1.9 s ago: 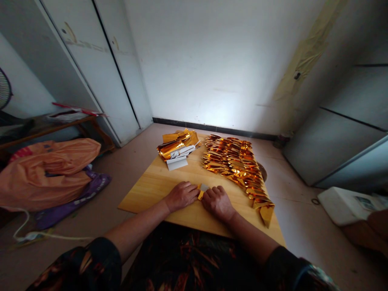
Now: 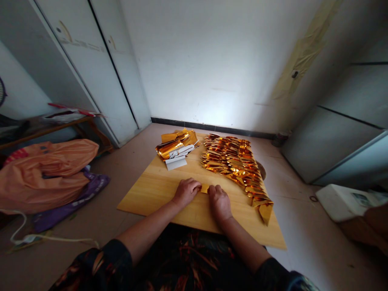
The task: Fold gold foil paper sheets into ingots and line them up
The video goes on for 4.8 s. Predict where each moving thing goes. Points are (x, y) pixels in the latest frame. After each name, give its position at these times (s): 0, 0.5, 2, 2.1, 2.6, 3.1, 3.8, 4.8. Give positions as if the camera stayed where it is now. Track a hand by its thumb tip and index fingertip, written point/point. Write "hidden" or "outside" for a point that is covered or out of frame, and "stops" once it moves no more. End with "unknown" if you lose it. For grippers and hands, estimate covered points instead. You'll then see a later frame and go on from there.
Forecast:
left hand: (198, 187)/(201, 188) (200, 189)/(204, 186) (201, 189)/(198, 193) (202, 189)/(199, 192) (202, 190)/(200, 188) (205, 192)/(207, 190) (204, 192)/(208, 189) (199, 192)/(205, 185)
right hand: (212, 191)/(211, 193) (213, 191)/(211, 188) (213, 194)/(214, 196) (214, 194)/(214, 196) (214, 192)/(215, 194) (217, 194)/(215, 195) (222, 197)/(217, 197) (205, 189)/(209, 187)

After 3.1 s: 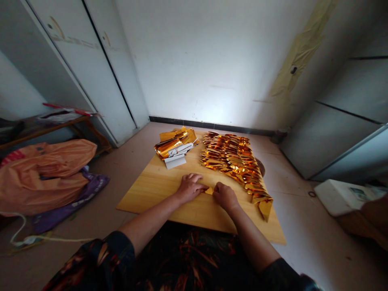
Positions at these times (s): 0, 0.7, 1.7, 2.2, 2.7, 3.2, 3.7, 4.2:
gold foil paper ingot: (209, 191) (210, 190) (203, 188) (204, 187) (206, 186) (203, 188) (201, 188) (204, 186)
left hand: (205, 190)/(207, 188) (204, 190)/(208, 187) (199, 190)/(204, 183) (199, 191)/(204, 183) (199, 191)/(205, 184) (198, 191)/(204, 183) stops
right hand: (217, 192)/(215, 192) (221, 195)/(217, 195) (205, 187)/(209, 185) (209, 189)/(209, 185) (221, 186)/(217, 185) (208, 186)/(205, 188) (200, 191)/(203, 185) (213, 185)/(209, 184)

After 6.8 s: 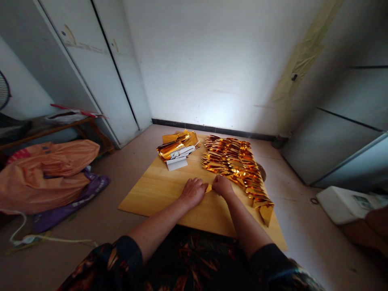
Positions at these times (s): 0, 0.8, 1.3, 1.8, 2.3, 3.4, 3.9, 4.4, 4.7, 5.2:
gold foil paper ingot: (209, 188) (210, 188) (209, 187) (209, 186) (207, 185) (206, 182) (214, 163) (232, 145) stops
left hand: (206, 187)/(207, 188) (205, 188)/(208, 186) (206, 193)/(207, 187) (205, 188)/(206, 186) (201, 185)/(203, 186) (198, 180)/(204, 180) (203, 168)/(202, 155) (195, 174)/(198, 166) (195, 175)/(200, 169) (195, 176)/(201, 173)
right hand: (216, 186)/(213, 185) (221, 186)/(218, 185) (216, 187)/(212, 186) (213, 188)/(211, 187) (211, 186)/(209, 185) (213, 182)/(209, 183) (224, 162)/(223, 164) (232, 147)/(232, 148) stops

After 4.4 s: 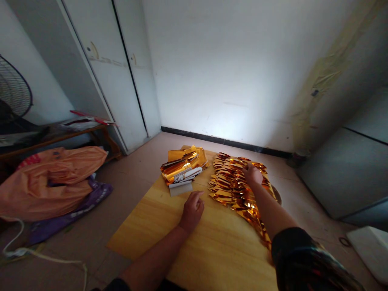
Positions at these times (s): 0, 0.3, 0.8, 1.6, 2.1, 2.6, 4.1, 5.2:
gold foil sheet with white back: hidden hidden hidden hidden (178, 163) (179, 166) (233, 257) (229, 257)
left hand: (201, 202)/(205, 193) (201, 203)/(207, 197) (201, 205)/(208, 201) (197, 196)/(203, 195) (167, 172)/(165, 173) (162, 167)/(164, 168) (219, 279)/(222, 279) (218, 270)/(219, 270)
right hand: (245, 169)/(244, 171) (244, 167)/(244, 168) (244, 166)/(243, 167) (215, 194)/(214, 198) (215, 222)/(213, 227) (214, 221)/(212, 225) (238, 241)/(231, 224) (238, 238)/(230, 229)

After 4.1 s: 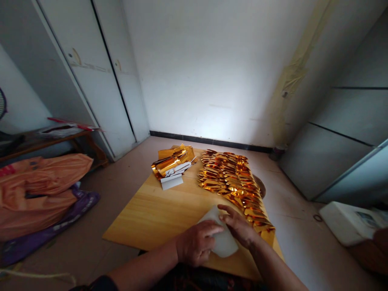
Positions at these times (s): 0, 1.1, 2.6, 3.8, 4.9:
gold foil sheet with white back: (219, 232) (217, 235) (206, 214) stops
left hand: (208, 252)/(211, 252) (208, 246)/(209, 246) (196, 221)/(203, 221) (198, 220)/(203, 218) (199, 222)/(204, 217)
right hand: (222, 217)/(217, 207) (225, 219)/(217, 213) (213, 212)/(212, 201) (213, 209)/(213, 203) (217, 222)/(216, 220)

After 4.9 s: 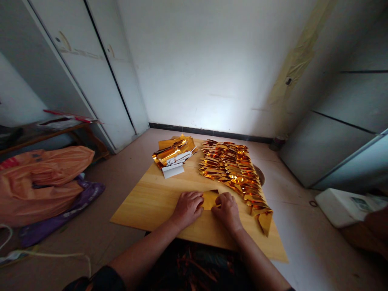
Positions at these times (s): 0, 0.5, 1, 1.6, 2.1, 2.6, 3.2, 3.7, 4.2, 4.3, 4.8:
left hand: (200, 207)/(204, 203) (195, 204)/(205, 201) (201, 209)/(204, 200) (201, 206)/(201, 205) (202, 212)/(202, 203) (199, 199)/(200, 202) (196, 194)/(200, 185) (199, 195)/(201, 197) (200, 196)/(201, 198) (200, 196)/(200, 198) (196, 196)/(201, 197)
right hand: (217, 207)/(217, 205) (223, 198)/(220, 202) (217, 211)/(213, 206) (214, 211)/(215, 208) (213, 205)/(214, 205) (216, 201)/(213, 202) (217, 193)/(215, 191) (216, 193)/(215, 193) (207, 196)/(212, 195) (207, 196)/(212, 195) (219, 198)/(216, 194)

